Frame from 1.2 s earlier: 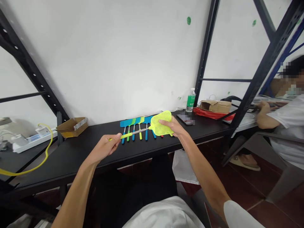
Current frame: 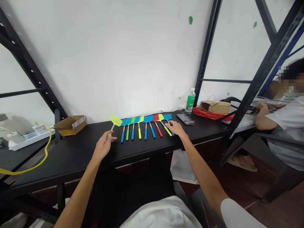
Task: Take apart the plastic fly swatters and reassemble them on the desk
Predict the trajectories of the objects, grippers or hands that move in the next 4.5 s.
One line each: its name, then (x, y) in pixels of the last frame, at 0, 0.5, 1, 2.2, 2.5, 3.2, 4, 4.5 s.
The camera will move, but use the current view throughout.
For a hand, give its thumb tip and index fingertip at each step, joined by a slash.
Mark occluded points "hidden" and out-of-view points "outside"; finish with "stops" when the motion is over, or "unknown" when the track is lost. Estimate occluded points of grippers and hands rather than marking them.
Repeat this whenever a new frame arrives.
yellow telescopic fly swatter: (113, 126) (117, 127) (109, 129) (92, 138) stops
blue fly swatter: (124, 129) (124, 129) (113, 129) (96, 138) stops
green fly swatter: (128, 128) (128, 128) (115, 129) (100, 135) stops
blue fly swatter: (133, 127) (133, 127) (117, 129) (103, 135) stops
yellow fly swatter: (139, 127) (139, 127) (119, 130) (106, 134) stops
blue fly swatter head: (167, 117) hidden hidden (131, 119) (154, 110) (172, 101) (135, 116) (120, 114)
blue swatter handle grip: (172, 132) hidden hidden (142, 145) (141, 135) (140, 142) hidden hidden
metal swatter rod: (169, 122) hidden hidden (136, 130) (145, 125) (164, 122) (155, 144) (150, 146)
yellow fly swatter head: (161, 117) (154, 118) (131, 122) (119, 126) (121, 126) (121, 126) hidden hidden
red fly swatter head: (156, 118) (152, 118) (128, 123) (122, 126) stops
red swatter handle grip: (160, 132) (143, 136) (124, 139) (110, 147) (106, 149) stops
blue fly swatter head: (151, 118) (149, 118) (126, 122) (117, 125) stops
blue swatter handle grip: (153, 133) (148, 134) hidden hidden (103, 148) stops
left hand: (112, 134)/(114, 131) (119, 140)/(121, 136) (116, 138)/(116, 135) (114, 143)/(115, 137) (139, 142)/(140, 133) (144, 144)/(141, 146) (139, 125)/(146, 127) (125, 120)/(128, 126)
right hand: (166, 123)/(168, 121) (149, 132)/(151, 130) (120, 141)/(124, 137) (136, 137)/(137, 136) (144, 123)/(143, 127) (166, 106)/(163, 113) (143, 126)/(147, 131) (138, 129)/(141, 137)

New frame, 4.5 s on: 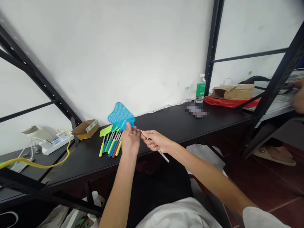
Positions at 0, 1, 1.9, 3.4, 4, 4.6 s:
blue fly swatter head: (121, 117) (133, 123) (168, 124) stops
metal swatter rod: (155, 146) hidden (151, 130) stops
yellow fly swatter head: hidden hidden (133, 125) (188, 93) (144, 114) (124, 122)
yellow swatter handle grip: (119, 148) (119, 148) (123, 143) (143, 136) (135, 136) hidden
metal swatter rod: hidden hidden (125, 136) (180, 121) (164, 140) (146, 159)
left hand: (128, 121)/(131, 127) (136, 129)/(134, 129) (122, 145)/(119, 150) (145, 140)/(146, 140) (139, 134)/(139, 132) (135, 135)/(140, 137)
right hand: (141, 130)/(146, 137) (140, 120)/(139, 119) (172, 122)/(171, 120) (184, 98)/(180, 106) (151, 124)/(154, 129) (134, 137)/(140, 145)

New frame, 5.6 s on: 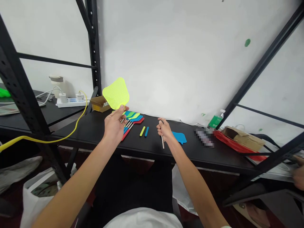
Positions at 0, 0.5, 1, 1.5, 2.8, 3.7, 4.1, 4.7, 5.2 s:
metal swatter rod: (162, 133) (162, 133) (162, 133) (162, 133) (166, 132) (176, 132) (181, 132) stops
yellow fly swatter head: (116, 94) (113, 101) (132, 111) (185, 130) (195, 135) stops
metal swatter rod: (161, 134) (156, 134) (149, 132) (149, 132) (161, 131) (159, 131) (150, 131) stops
red fly swatter head: (140, 121) (140, 121) (140, 121) (140, 121) (140, 121) (140, 121) (140, 121) (142, 121) (158, 114)
red swatter handle grip: (128, 134) (128, 134) (128, 134) (128, 134) (128, 134) (128, 134) (128, 134) (131, 130) (145, 127)
metal swatter rod: (135, 125) (135, 125) (135, 125) (135, 125) (135, 125) (135, 125) (135, 125) (135, 126) (151, 122)
left hand: (126, 107)/(126, 108) (131, 110)/(132, 112) (143, 119)/(143, 122) (147, 139)/(145, 138) (157, 140)/(158, 139) (157, 140)/(158, 138) (148, 135)/(148, 133) (131, 130)/(127, 133) (145, 128)/(140, 128)
right hand: (159, 120)/(158, 119) (153, 128)/(153, 124) (152, 118)/(148, 120) (183, 131)/(189, 129) (161, 137)/(161, 134) (160, 139)/(158, 136) (160, 138)/(159, 135) (162, 138)/(160, 135) (167, 131)/(164, 130)

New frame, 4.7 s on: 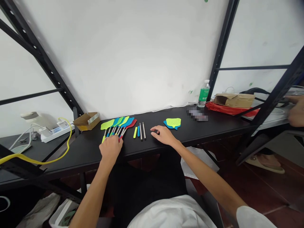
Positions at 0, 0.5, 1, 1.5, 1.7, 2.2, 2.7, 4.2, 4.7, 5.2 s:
red fly swatter head: (132, 124) (144, 111) (181, 111) (192, 97) (176, 101) (142, 114) (138, 112) (166, 120) (175, 123) (175, 125)
red swatter handle grip: (120, 138) (131, 130) (161, 138) (139, 129) (131, 128) (132, 131) stops
metal swatter rod: (124, 132) (136, 122) (168, 128) (182, 123) (174, 127) (165, 145) (160, 148) (138, 132) stops
blue fly swatter head: (129, 121) (129, 121) (129, 121) (129, 121) (129, 121) (129, 121) (129, 121) (129, 121) (129, 120) (162, 106)
blue swatter handle grip: (121, 142) (121, 142) (121, 142) (121, 142) (121, 142) (121, 142) (121, 142) hidden (119, 137) (143, 130)
metal swatter rod: hidden hidden (125, 132) (125, 132) (125, 132) (125, 132) (125, 132) hidden (123, 130) (151, 120)
left hand: (121, 138)/(118, 142) (131, 132)/(127, 133) (163, 142)/(160, 150) (141, 131)/(142, 134) (130, 131)/(130, 130) (147, 123)/(154, 125) (145, 123)/(149, 127) (129, 135)/(125, 133) (121, 138)/(118, 142) (143, 135)/(140, 134)
right hand: (153, 133)/(151, 131) (154, 125)/(152, 125) (169, 111)/(167, 120) (185, 103)/(185, 108) (173, 109)/(173, 112) (153, 124)/(156, 129) (146, 126)/(151, 135) (170, 119)/(170, 113) (180, 120)/(181, 120) (158, 116)/(156, 118)

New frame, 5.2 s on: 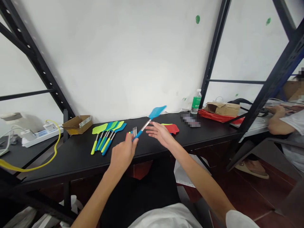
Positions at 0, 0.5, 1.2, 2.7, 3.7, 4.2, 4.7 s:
blue fly swatter head: (157, 112) (177, 118) (179, 107) (95, 122) (170, 126) (168, 127) (166, 128)
blue swatter handle grip: (138, 135) (155, 143) (119, 135) (119, 140) stops
metal swatter rod: (146, 125) (164, 132) (175, 130) (139, 137) (130, 136) stops
blue fly swatter head: (121, 127) (121, 127) (121, 127) (121, 127) (121, 127) (119, 128) (149, 113)
blue swatter handle grip: (107, 148) (107, 148) hidden hidden hidden (109, 144) (129, 133)
metal swatter rod: (113, 136) (113, 136) (113, 136) (113, 136) (113, 136) (113, 137) (138, 125)
left hand: (137, 140)/(134, 139) (154, 149)/(147, 157) (121, 139)/(121, 137) (107, 128)/(112, 129) (111, 144)/(107, 144) (109, 147)/(106, 151) (128, 138)/(126, 139)
right hand: (153, 122)/(150, 123) (167, 114)/(165, 124) (175, 115)/(176, 116) (140, 128)/(144, 121) (173, 125)/(174, 121) (173, 125)/(173, 125) (153, 125)/(151, 131)

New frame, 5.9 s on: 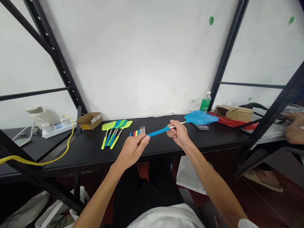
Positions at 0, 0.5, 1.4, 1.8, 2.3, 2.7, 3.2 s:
blue fly swatter head: (201, 118) (194, 117) (164, 111) (149, 118) (139, 120) (133, 122) (93, 116)
blue swatter handle grip: (157, 132) (156, 137) (127, 136) (126, 137) (124, 139) stops
metal swatter rod: (177, 125) (175, 127) (179, 138) (167, 149) (159, 157) (156, 153) (154, 139)
left hand: (149, 138)/(146, 148) (149, 141)/(144, 150) (127, 139)/(123, 142) (138, 134)/(139, 136) (145, 133)/(145, 140) (143, 133)/(139, 134) (109, 123)/(105, 126)
right hand: (169, 121)/(176, 133) (166, 124)/(176, 136) (168, 121)/(167, 125) (155, 130)/(159, 137) (147, 135)/(151, 144) (144, 137)/(146, 146) (146, 128)/(146, 128)

